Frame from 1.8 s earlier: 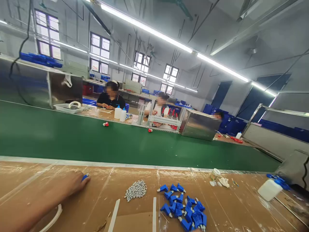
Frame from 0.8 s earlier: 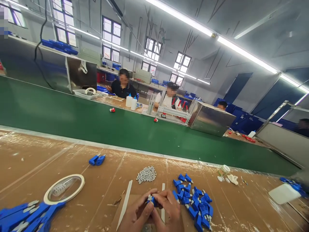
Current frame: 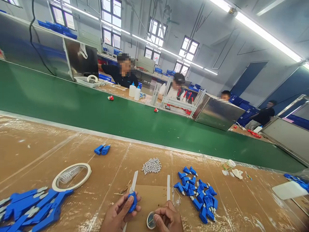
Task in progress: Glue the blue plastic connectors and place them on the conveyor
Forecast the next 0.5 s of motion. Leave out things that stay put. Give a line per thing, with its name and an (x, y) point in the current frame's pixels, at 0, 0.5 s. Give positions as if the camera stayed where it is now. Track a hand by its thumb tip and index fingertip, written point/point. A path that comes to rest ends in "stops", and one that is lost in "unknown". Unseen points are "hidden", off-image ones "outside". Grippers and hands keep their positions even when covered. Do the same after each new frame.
right hand: (154, 215)/(151, 216) (146, 222)/(143, 226)

